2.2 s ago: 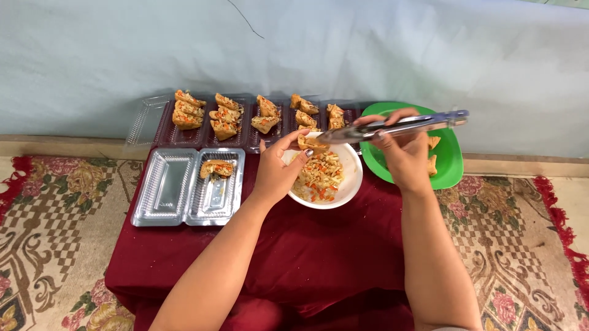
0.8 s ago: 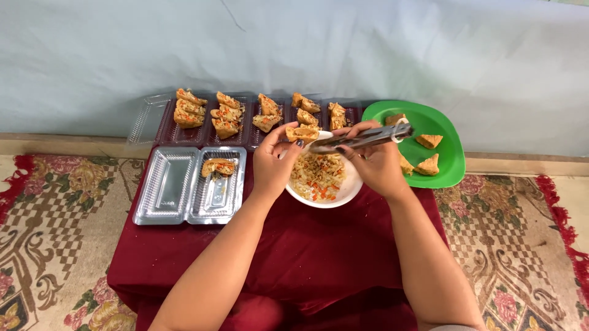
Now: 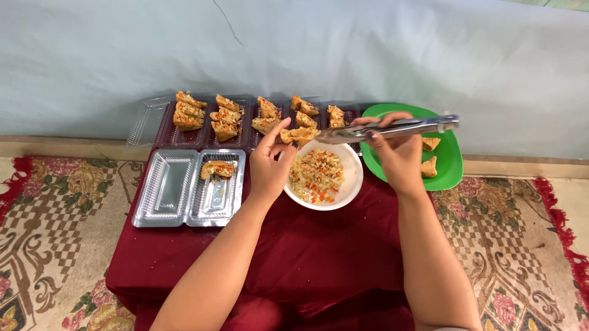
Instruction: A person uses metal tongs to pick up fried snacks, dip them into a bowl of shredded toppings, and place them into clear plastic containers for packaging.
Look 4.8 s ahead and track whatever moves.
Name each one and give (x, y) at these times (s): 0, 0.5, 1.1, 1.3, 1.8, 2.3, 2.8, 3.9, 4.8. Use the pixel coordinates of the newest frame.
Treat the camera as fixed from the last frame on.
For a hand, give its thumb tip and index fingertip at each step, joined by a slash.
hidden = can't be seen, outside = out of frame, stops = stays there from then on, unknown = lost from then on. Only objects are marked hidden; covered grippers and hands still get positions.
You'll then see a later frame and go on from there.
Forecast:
metal tongs: (388, 130) (385, 132) (379, 134) (389, 132) (372, 142) (357, 145) (365, 144) (354, 149) (353, 150)
fried tofu triangle: (299, 135) (309, 146) (311, 149) (310, 149) (298, 139) (288, 142) stops
left hand: (293, 149)/(288, 118) (304, 160)/(305, 133) (308, 164)/(310, 137) (307, 162)/(308, 136) (293, 157)/(294, 130) (287, 155)/(286, 136) (290, 155)/(291, 136) (285, 149)/(287, 132) (287, 149)/(286, 131)
right hand: (368, 131)/(383, 125) (372, 131)/(384, 125) (371, 134)/(382, 126) (381, 129)/(391, 123) (350, 151)/(362, 136) (336, 155)/(345, 141) (342, 151)/(353, 140) (331, 163)/(338, 151) (327, 159)/(338, 150)

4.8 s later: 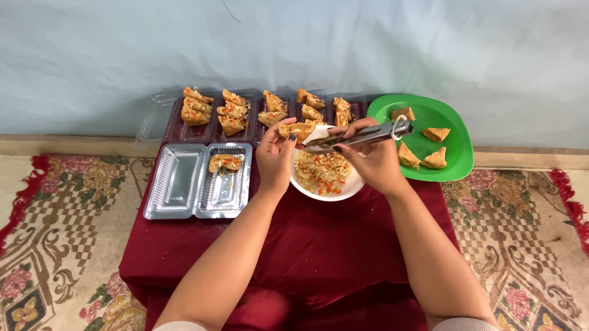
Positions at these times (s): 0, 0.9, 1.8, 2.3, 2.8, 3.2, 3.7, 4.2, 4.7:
metal tongs: (361, 137) (356, 140) (402, 118) (394, 119) (400, 118) (406, 114) (367, 141) (375, 130) (370, 136)
fried tofu triangle: (297, 130) (302, 129) (308, 135) (312, 138) (315, 140) (304, 130) (299, 134) stops
left hand: (295, 138)/(295, 121) (300, 141)/(297, 121) (304, 145)/(301, 116) (310, 150)/(311, 124) (313, 150)/(314, 130) (299, 145)/(299, 122) (296, 144)/(295, 125) stops
right hand: (335, 146)/(346, 137) (335, 150)/(343, 141) (385, 116)/(402, 112) (385, 117)/(398, 111) (385, 120)/(400, 111) (398, 111)/(409, 106) (348, 155)/(353, 145) (356, 138)/(364, 124) (352, 149)/(356, 134)

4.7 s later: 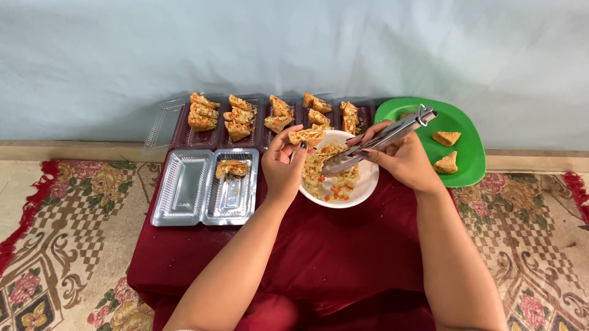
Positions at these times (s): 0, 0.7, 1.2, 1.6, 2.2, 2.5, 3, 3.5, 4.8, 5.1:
metal tongs: (380, 142) (383, 139) (379, 142) (376, 147) (381, 145) (407, 128) (398, 130) (399, 130) (413, 119) (390, 131)
fried tofu triangle: (306, 136) (308, 135) (308, 134) (308, 135) (307, 137) (312, 138) (322, 144) (324, 144) (313, 133) (306, 130)
left hand: (305, 149)/(301, 128) (305, 148)/(303, 129) (306, 147)/(305, 127) (303, 151)/(304, 128) (307, 148)/(305, 128) (309, 149)/(305, 131) (323, 152)/(318, 133) (323, 154)/(319, 134) (311, 142)/(303, 119) (305, 141)/(301, 121)
right hand: (361, 155)/(365, 140) (364, 152)/(369, 139) (360, 157)/(364, 140) (355, 167)/(356, 149) (362, 160)/(368, 152) (385, 133)/(399, 126) (383, 132)/(399, 124) (380, 133)/(397, 125) (402, 121)/(421, 112) (370, 140)/(385, 127)

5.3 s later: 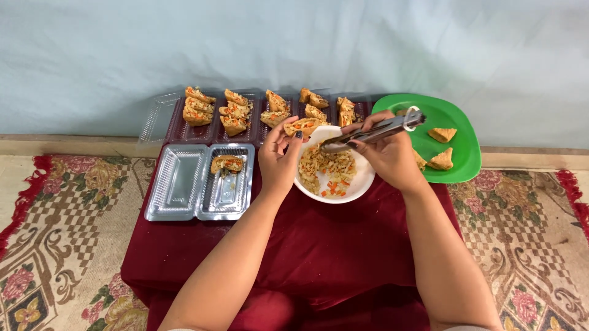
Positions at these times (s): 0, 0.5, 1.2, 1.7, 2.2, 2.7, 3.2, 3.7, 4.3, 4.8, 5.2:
metal tongs: (375, 131) (379, 131) (365, 136) (379, 128) (403, 117) (391, 122) (393, 120) (404, 118) (373, 135) (368, 141) (375, 133)
fried tofu triangle: (302, 126) (304, 129) (302, 130) (303, 130) (311, 137) (317, 143) (318, 143) (312, 138) (306, 132) stops
left hand: (301, 137)/(296, 117) (305, 144)/(299, 120) (300, 145)/(288, 112) (300, 145)/(288, 113) (309, 151)/(298, 117) (315, 156)/(310, 123) (316, 155)/(313, 126) (312, 149)/(310, 123) (303, 148)/(299, 120) (306, 149)/(303, 121) (303, 148)/(297, 119)
right hand: (353, 142)/(367, 128) (356, 139)/(371, 127) (346, 145)/(360, 134) (357, 131)/(374, 123) (403, 111)/(416, 108) (389, 118)/(404, 111) (389, 118)/(404, 108) (396, 114)/(413, 111) (354, 142)/(367, 130) (349, 152)/(360, 138) (355, 144)/(367, 132)

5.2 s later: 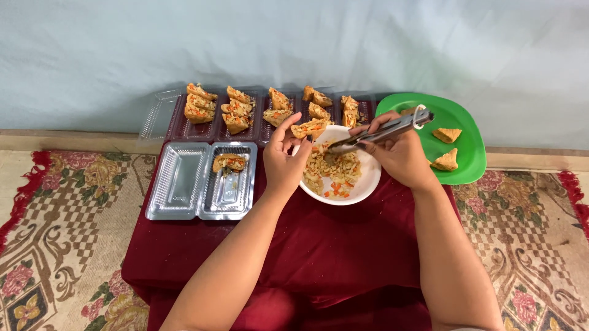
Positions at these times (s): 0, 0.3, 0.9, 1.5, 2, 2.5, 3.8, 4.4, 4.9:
metal tongs: (381, 131) (393, 126) (397, 122) (399, 121) (392, 122) (392, 123) (375, 137) stops
fried tofu triangle: (309, 129) (311, 129) (321, 140) (322, 140) (320, 140) (319, 139) (316, 134) stops
left hand: (307, 145)/(301, 117) (310, 145)/(305, 119) (320, 152)/(315, 120) (320, 154)/(316, 123) (319, 154)/(316, 124) (320, 155)/(317, 123) (313, 149)/(312, 126) stops
right hand: (360, 142)/(373, 131) (375, 128)/(393, 120) (392, 119)/(409, 113) (395, 119)/(410, 112) (387, 121)/(403, 114) (388, 122)/(403, 115) (352, 144)/(365, 134) (351, 145)/(360, 136) (350, 144)/(362, 131)

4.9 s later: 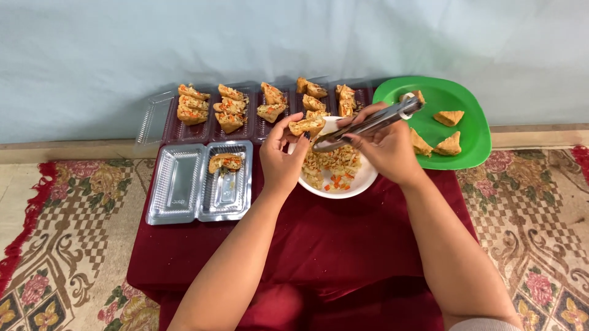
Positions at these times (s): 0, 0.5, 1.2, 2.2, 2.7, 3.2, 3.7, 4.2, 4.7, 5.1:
metal tongs: (368, 125) (369, 124) (367, 118) (366, 133) (383, 122) (374, 133) (372, 134) (363, 137) stops
right hand: (344, 134)/(355, 120) (350, 134)/(354, 120) (348, 128)/(350, 115) (343, 141)/(353, 131) (362, 125)/(373, 119) (350, 136)/(361, 130) (348, 136)/(359, 133) (339, 142)/(350, 134) stops

